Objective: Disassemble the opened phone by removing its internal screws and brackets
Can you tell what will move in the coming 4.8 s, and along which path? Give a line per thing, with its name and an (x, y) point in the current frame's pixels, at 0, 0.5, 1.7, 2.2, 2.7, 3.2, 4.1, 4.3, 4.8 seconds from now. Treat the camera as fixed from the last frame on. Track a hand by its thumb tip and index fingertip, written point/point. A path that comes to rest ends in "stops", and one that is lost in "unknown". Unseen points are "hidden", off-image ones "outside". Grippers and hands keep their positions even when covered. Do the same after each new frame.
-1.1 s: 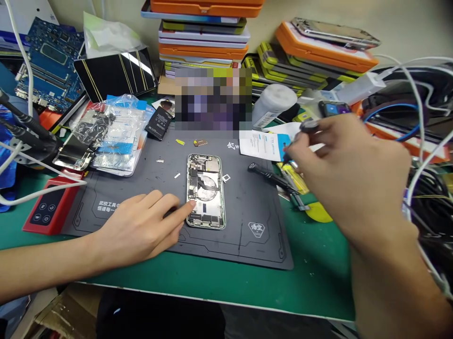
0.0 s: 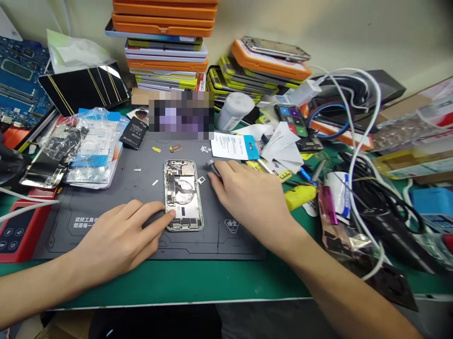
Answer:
gray precision screwdriver: (214, 170) (204, 196) stops
blue-gray precision screwdriver: hidden hidden hidden (249, 151) (246, 159) (239, 164) stops
left hand: (155, 228)/(172, 215) (155, 228)/(171, 215) (156, 231)/(173, 217) (158, 227)/(173, 214) (173, 149)/(178, 119) (167, 150)/(175, 121) (162, 151)/(172, 132) (162, 152)/(170, 138) (163, 152)/(170, 137)
right hand: (213, 171)/(214, 176) (265, 147)/(271, 160) unknown

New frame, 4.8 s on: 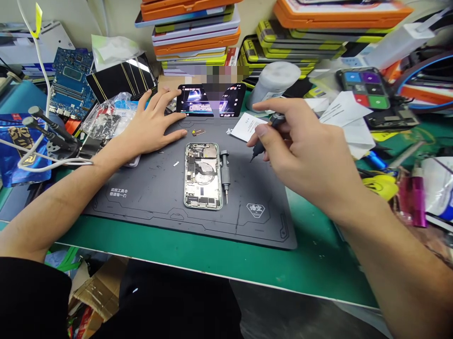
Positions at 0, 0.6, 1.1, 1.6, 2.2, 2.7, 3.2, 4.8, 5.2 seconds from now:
blue-gray precision screwdriver: (264, 139) (265, 136) (217, 160) (210, 167) (224, 158) (217, 170) (216, 170) (220, 177) (198, 168)
left hand: (185, 134)/(193, 119) (174, 110)/(182, 116) (173, 131)/(174, 132) (168, 174)/(163, 177) (180, 194)/(185, 199) (186, 202)/(198, 198) (182, 199)/(198, 199) (183, 213)/(190, 198) (183, 214)/(191, 198)
right hand: (258, 135)/(250, 110) (257, 143)/(251, 108) (221, 164)/(208, 155) (211, 175)/(192, 161) (229, 154)/(225, 130) (213, 175)/(215, 143) (214, 175)/(213, 143) (199, 189)/(191, 159) (198, 176)/(185, 139)

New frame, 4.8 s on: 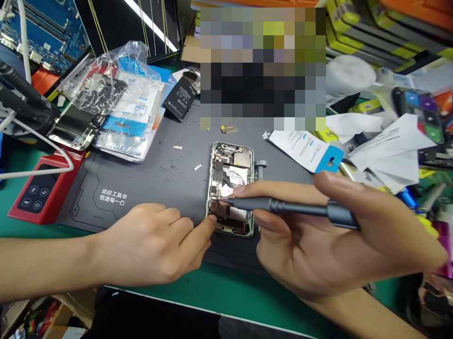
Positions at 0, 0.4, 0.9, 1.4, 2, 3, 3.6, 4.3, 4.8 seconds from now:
blue-gray precision screwdriver: (283, 206) (271, 194) (266, 193) (269, 193) (268, 191) (290, 196) (284, 203) (276, 177) (274, 174)
left hand: (203, 239)/(214, 218) (203, 239)/(214, 217) (202, 240)/(215, 218) (198, 236)/(213, 218) (198, 236)/(212, 219) (200, 235)/(212, 218) (199, 234)/(210, 218) (200, 211)/(203, 217) (225, 224)/(231, 218)
right hand: (235, 211)/(233, 168) (244, 196)/(288, 142) (238, 198)/(274, 149) (238, 199)/(278, 150) (238, 200)/(281, 145) (255, 211)/(329, 146) (247, 213)/(305, 147) (302, 160)/(327, 99) (297, 161)/(307, 110)

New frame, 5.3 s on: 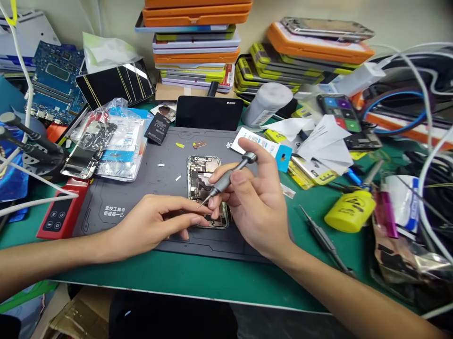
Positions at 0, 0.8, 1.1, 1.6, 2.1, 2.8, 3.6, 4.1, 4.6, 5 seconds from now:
blue-gray precision screwdriver: (226, 179) (226, 181) (228, 180) (227, 181) (221, 185) (239, 168) (210, 184) (214, 183) (228, 183) (233, 186)
left hand: (202, 221)/(214, 214) (199, 213)/(208, 212) (201, 213)/(211, 207) (200, 217)/(210, 216) (197, 218)/(209, 222) (205, 238)/(208, 242) (202, 243)/(196, 249) (203, 242)/(197, 250) (199, 223)/(208, 216) (198, 218)/(204, 221)
right hand: (233, 172)/(238, 145) (233, 175)/(240, 146) (234, 174)/(243, 148) (232, 177)/(241, 150) (226, 177)/(231, 153) (242, 163)/(257, 136) (203, 195)/(211, 167) (205, 194)/(217, 164) (230, 181)/(247, 152) (227, 191)/(252, 165)

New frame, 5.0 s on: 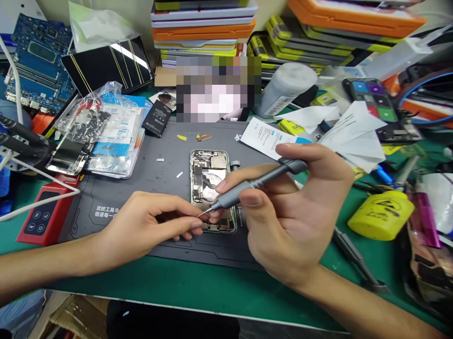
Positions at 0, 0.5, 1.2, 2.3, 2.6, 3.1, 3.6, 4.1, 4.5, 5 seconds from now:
blue-gray precision screwdriver: (246, 188) (236, 189) (233, 189) (232, 189) (232, 189) (230, 188) (231, 186) (227, 189) (221, 186) (221, 186)
left hand: (200, 223)/(207, 226) (199, 226)/(210, 231) (198, 227)/(211, 232) (200, 229)/(213, 232) (201, 231)/(213, 232) (201, 230)/(212, 230) (202, 230)/(214, 226) (184, 224)/(174, 238) (190, 214)/(173, 233) (190, 215)/(176, 235)
right hand: (239, 194)/(274, 161) (238, 188)/(263, 153) (234, 187)/(255, 153) (236, 183)/(251, 155) (234, 186)/(250, 155) (231, 185)/(244, 153) (239, 173)/(247, 148) (212, 196)/(229, 162) (206, 197)/(223, 165) (202, 198)/(216, 162)

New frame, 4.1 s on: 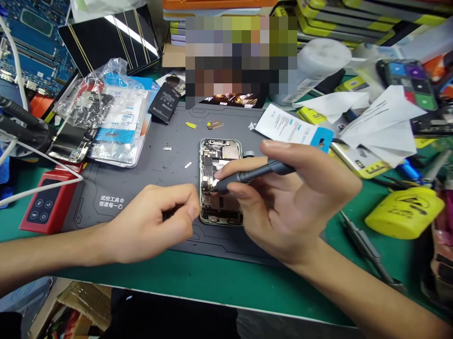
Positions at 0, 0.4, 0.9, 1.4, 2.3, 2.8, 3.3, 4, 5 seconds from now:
blue-gray precision screwdriver: (249, 176) (241, 173) (241, 173) (233, 179) (233, 180) (230, 194) (231, 186) (238, 177) (276, 158)
left hand: (194, 215)/(182, 229) (200, 204)/(182, 223) (200, 205)/(185, 225) (201, 206)/(184, 228) (184, 173)/(175, 163) (175, 165)/(168, 167) (171, 170)/(166, 170) (198, 210)/(190, 211) (205, 209)/(198, 207)
right hand: (226, 185)/(259, 142) (219, 186)/(251, 146) (214, 188)/(241, 143) (236, 187)/(240, 149) (243, 181)/(239, 149) (242, 189)/(236, 175) (235, 186)/(238, 159) (228, 188)/(259, 146) (261, 166)/(306, 110)

